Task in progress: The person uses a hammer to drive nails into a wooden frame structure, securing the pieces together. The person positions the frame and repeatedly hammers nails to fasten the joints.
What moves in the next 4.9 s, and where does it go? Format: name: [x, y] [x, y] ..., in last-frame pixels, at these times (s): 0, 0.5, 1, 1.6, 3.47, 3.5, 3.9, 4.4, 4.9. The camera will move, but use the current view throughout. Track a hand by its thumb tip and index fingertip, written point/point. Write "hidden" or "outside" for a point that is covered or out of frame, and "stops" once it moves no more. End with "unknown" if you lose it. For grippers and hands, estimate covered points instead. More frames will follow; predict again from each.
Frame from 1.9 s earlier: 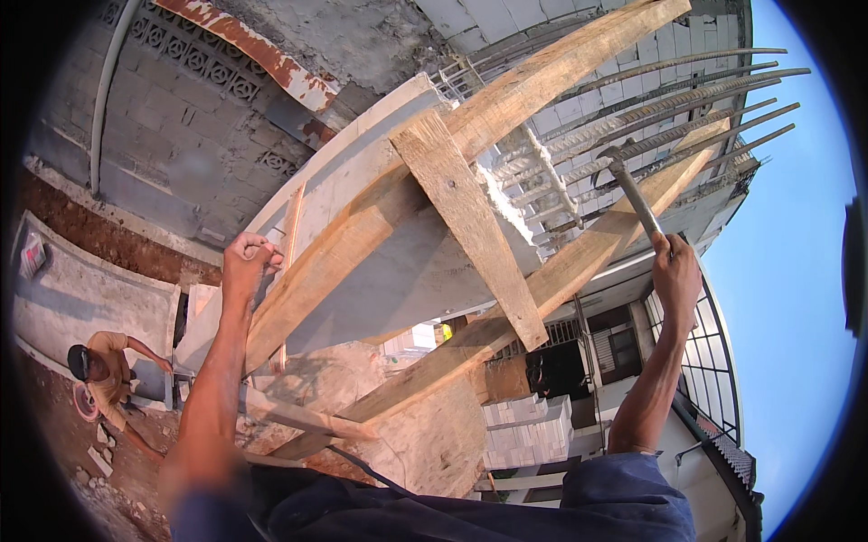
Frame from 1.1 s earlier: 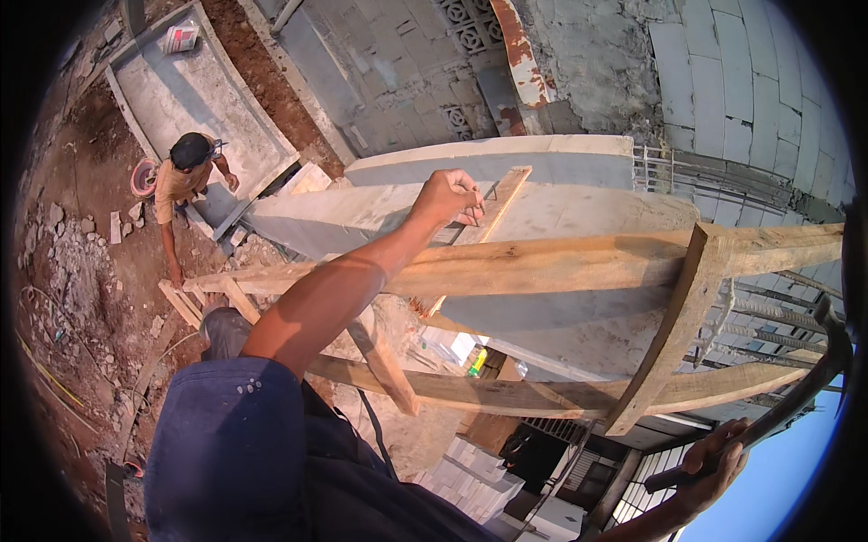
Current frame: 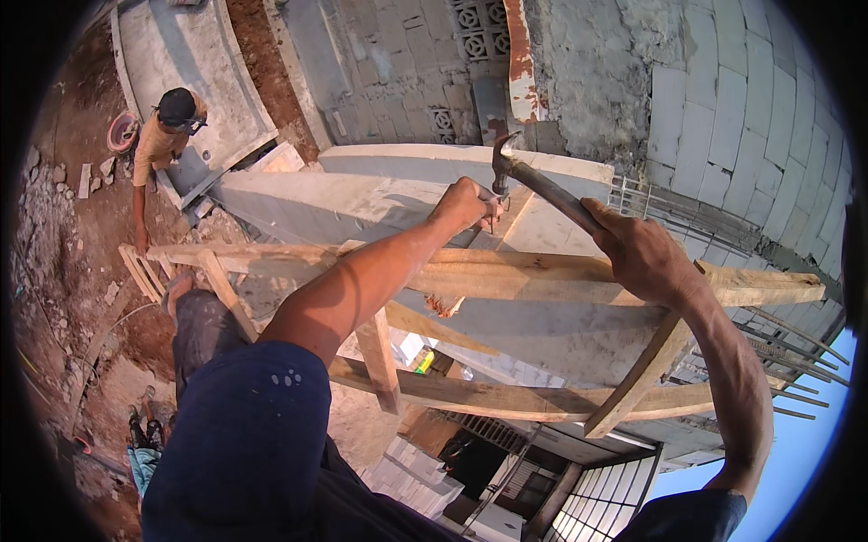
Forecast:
claw hammer with metal handle: [556, 196] [562, 161] [571, 156] [576, 123] [561, 195] [557, 174] [561, 203] [570, 156] [612, 64]
left hand: [498, 208]/[495, 209] [498, 208]/[494, 209] [466, 209]/[457, 216] [438, 311]/[457, 299] [444, 313]/[454, 307] [443, 312]/[453, 307] [443, 310]/[453, 305] stops
right hand: [602, 230]/[591, 195] [607, 213]/[599, 175] [630, 219]/[619, 179] [632, 184]/[616, 146] [618, 201]/[601, 177] [622, 190]/[603, 163] [618, 200]/[604, 167] [625, 195]/[615, 170] [637, 141]/[629, 106]

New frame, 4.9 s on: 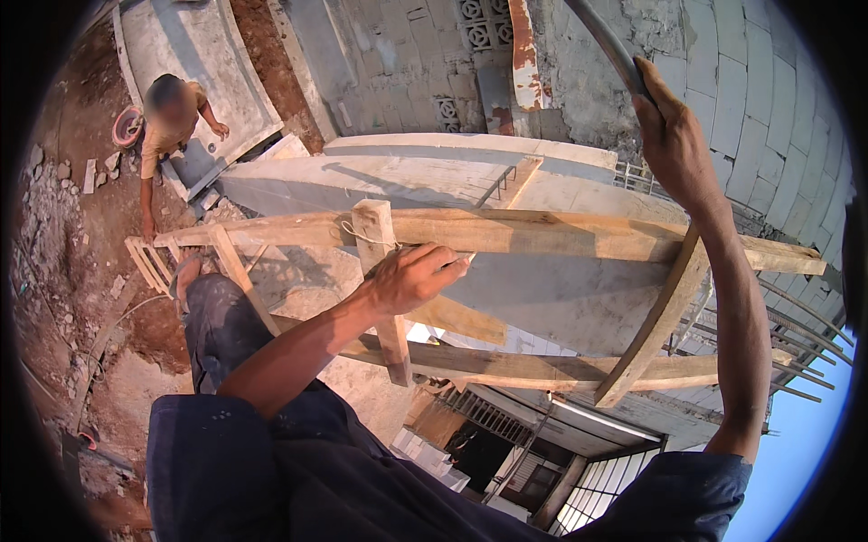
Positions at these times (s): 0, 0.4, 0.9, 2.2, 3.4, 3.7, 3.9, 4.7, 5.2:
claw hammer with metal handle: [606, 41] [680, 22] [659, 30] [575, 77] [567, 159] [580, 106] [588, 68] [588, 96] [575, 132]
right hand: [632, 108]/[623, 79] [676, 50]/[673, 12] [675, 64]/[672, 36] [616, 130]/[606, 99] [615, 148]/[607, 137] [686, 14]/outside [627, 118]/[620, 97] [640, 118]/[627, 95] [628, 146]/[613, 126]

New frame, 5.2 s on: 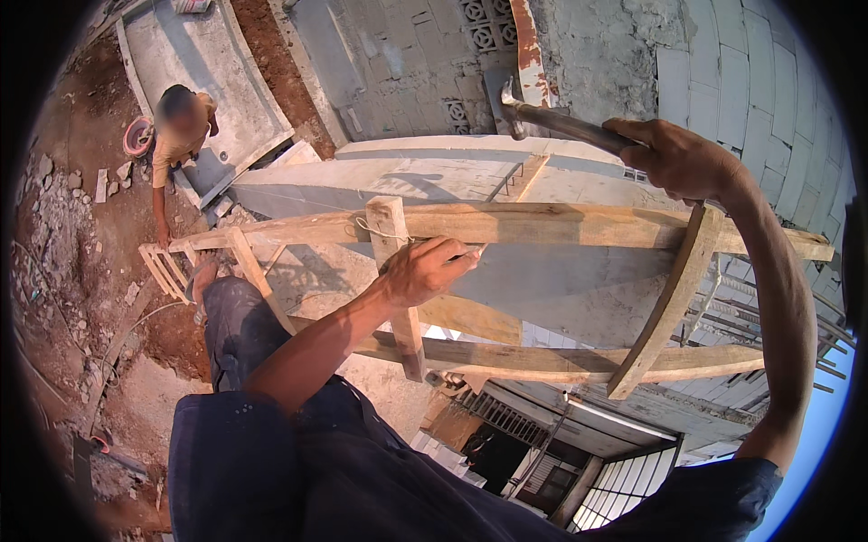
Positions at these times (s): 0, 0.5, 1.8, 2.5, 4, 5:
claw hammer with metal handle: [580, 130] [574, 153] [599, 57] [613, 54] [596, 115] [750, 399]
left hand: [468, 266]/[476, 258] [467, 270]/[473, 262] [469, 271]/[477, 265] [467, 270]/[475, 264] [466, 273]/[473, 266] [447, 279]/[448, 269]
right hand: [631, 142]/[616, 123] [625, 159]/[616, 149] [649, 84]/[640, 65] [664, 92]/[649, 72] [647, 129]/[638, 120] [690, 432]/[692, 404]

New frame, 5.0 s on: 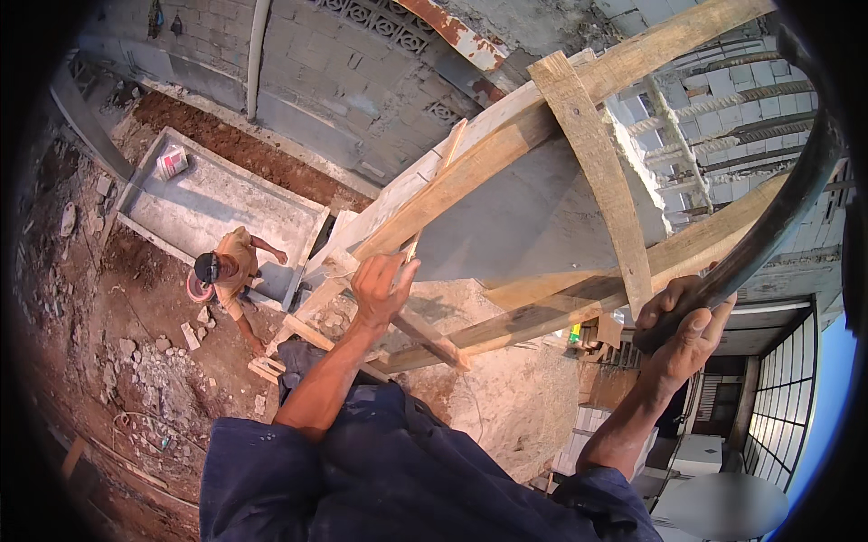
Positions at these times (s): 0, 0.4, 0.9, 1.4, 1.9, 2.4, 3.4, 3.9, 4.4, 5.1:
claw hammer with metal handle: [787, 210] [673, 273] [674, 256] [671, 238] [747, 148] [713, 114] hidden hidden hidden hidden
bent piece of tie wire: hidden hidden hidden hidden hidden [312, 241] [310, 231] [298, 182] [305, 187] [318, 193]
left hand: [410, 263]/[400, 256] [366, 232]/[358, 230] [365, 229]/[356, 227] [338, 299]/[334, 296] [351, 297]/[347, 292] [322, 253]/[317, 242] [298, 158]/[298, 168] [311, 104]/[308, 111] [310, 134]/[313, 133] [326, 137]/[331, 131]
right hand: [707, 301]/[711, 255] [642, 286]/[629, 272] [659, 253]/[650, 235] [672, 236]/[676, 208] [723, 126]/[693, 106] [706, 122]/[691, 110] [670, 225]/[651, 197] [409, 247]/[395, 248] [426, 223]/[413, 222] [390, 212]/[379, 214]

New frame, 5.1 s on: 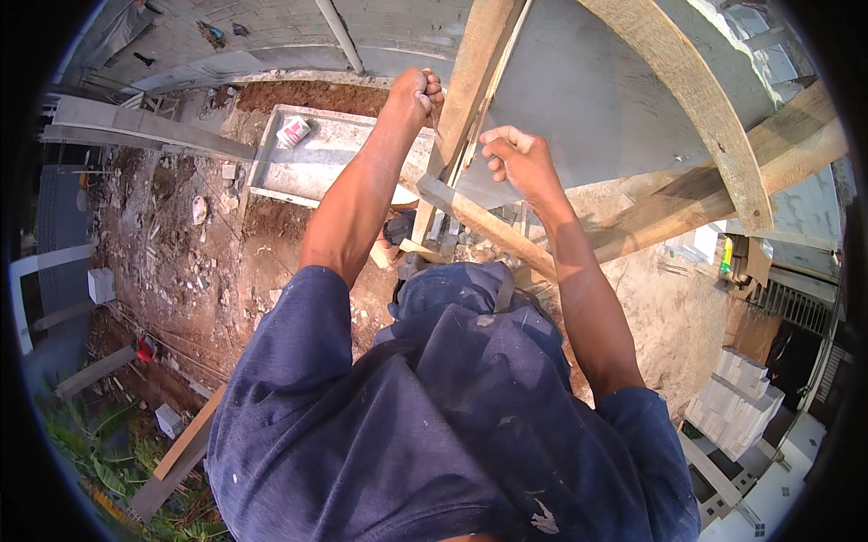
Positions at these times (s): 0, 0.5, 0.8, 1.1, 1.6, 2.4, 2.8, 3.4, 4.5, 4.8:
bent piece of tie wire: [435, 129] [440, 87] hidden hidden hidden [492, 126] [505, 121] [521, 136] [524, 118] [521, 113]
left hand: [426, 76]/[429, 70] [415, 58]/[416, 57] [419, 62]/[423, 61] [455, 56]/[465, 59] [477, 57]/[484, 63] [440, 80]/[449, 90] [383, 208]/[390, 212] [375, 303]/[378, 310] [382, 296]/[386, 302] [381, 284]/[386, 290]
right hand: [488, 140]/[480, 143] [498, 118]/[502, 107] [488, 109]/[480, 93] [493, 113]/[478, 96] [501, 105]/[476, 97] [499, 132]/[494, 141] [510, 122]/[506, 131] [500, 108]/[498, 117] [507, 119]/[514, 123] [511, 114]/[509, 115]

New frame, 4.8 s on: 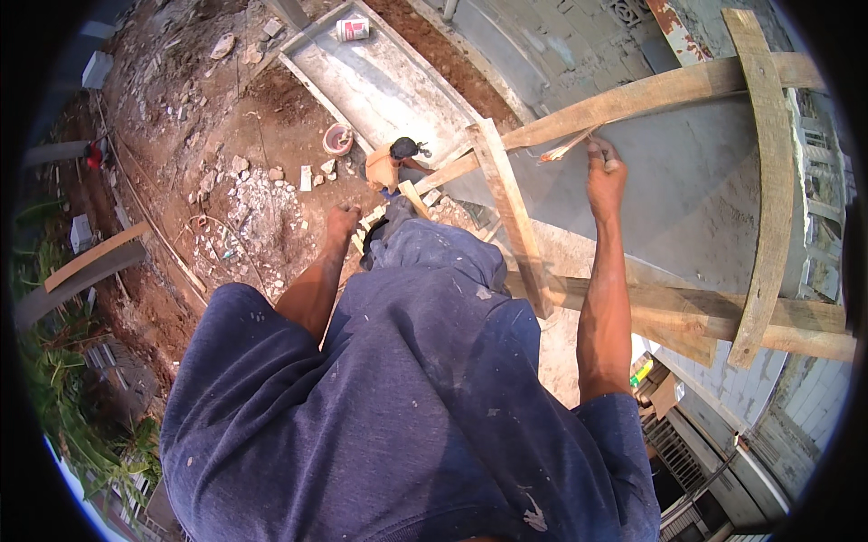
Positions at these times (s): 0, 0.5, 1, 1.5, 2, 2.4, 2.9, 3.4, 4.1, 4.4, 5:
bent piece of tie wire: [599, 149] [587, 149] [580, 142] [581, 137] [584, 141] [583, 141] [595, 133] [599, 132] [582, 168] [598, 131] [601, 131]
left hand: [357, 206]/[358, 215] [349, 206]/[349, 212] [360, 186]/[359, 193] [381, 177]/[378, 181] [577, 195]/[586, 173] [575, 186]/[587, 152] [565, 180]/[586, 145] [474, 218]/[493, 210] [374, 223]/[372, 217] [337, 244]/[338, 241] [353, 225]/[353, 224]

